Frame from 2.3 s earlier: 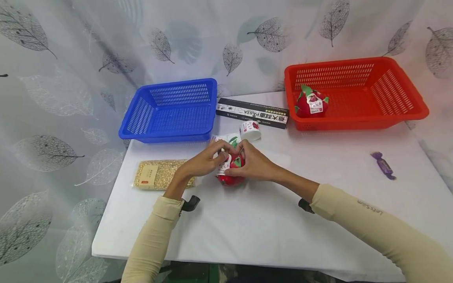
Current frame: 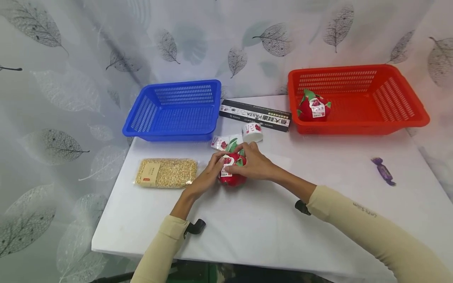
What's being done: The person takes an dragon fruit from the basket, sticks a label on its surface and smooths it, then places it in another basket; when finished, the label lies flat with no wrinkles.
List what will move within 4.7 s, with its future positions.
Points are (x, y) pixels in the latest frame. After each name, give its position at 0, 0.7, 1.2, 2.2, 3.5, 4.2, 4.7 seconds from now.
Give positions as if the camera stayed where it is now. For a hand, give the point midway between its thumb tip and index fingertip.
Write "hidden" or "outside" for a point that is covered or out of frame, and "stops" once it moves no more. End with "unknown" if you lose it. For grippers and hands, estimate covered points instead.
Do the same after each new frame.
red dragon fruit with green tips: (232, 171) (231, 171) (231, 171) (271, 138) (355, 94) (345, 105) (346, 105)
white and red sticker label: (227, 166) (227, 165) (226, 166) (272, 133) (356, 91) (345, 105) (349, 102)
left hand: (228, 156) (229, 153) (223, 179) (240, 184) (245, 185) stops
right hand: (233, 160) (232, 162) (227, 168) (268, 129) (354, 91) (345, 103) (345, 104)

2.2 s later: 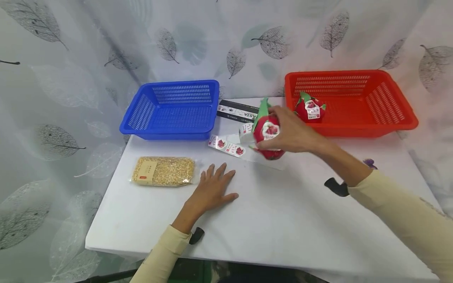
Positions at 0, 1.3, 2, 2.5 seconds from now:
red dragon fruit with green tips: (268, 138) (349, 97) (339, 108) (341, 107)
white and red sticker label: (270, 132) (350, 94) (340, 107) (344, 104)
right hand: (265, 129) (348, 94) (339, 106) (340, 107)

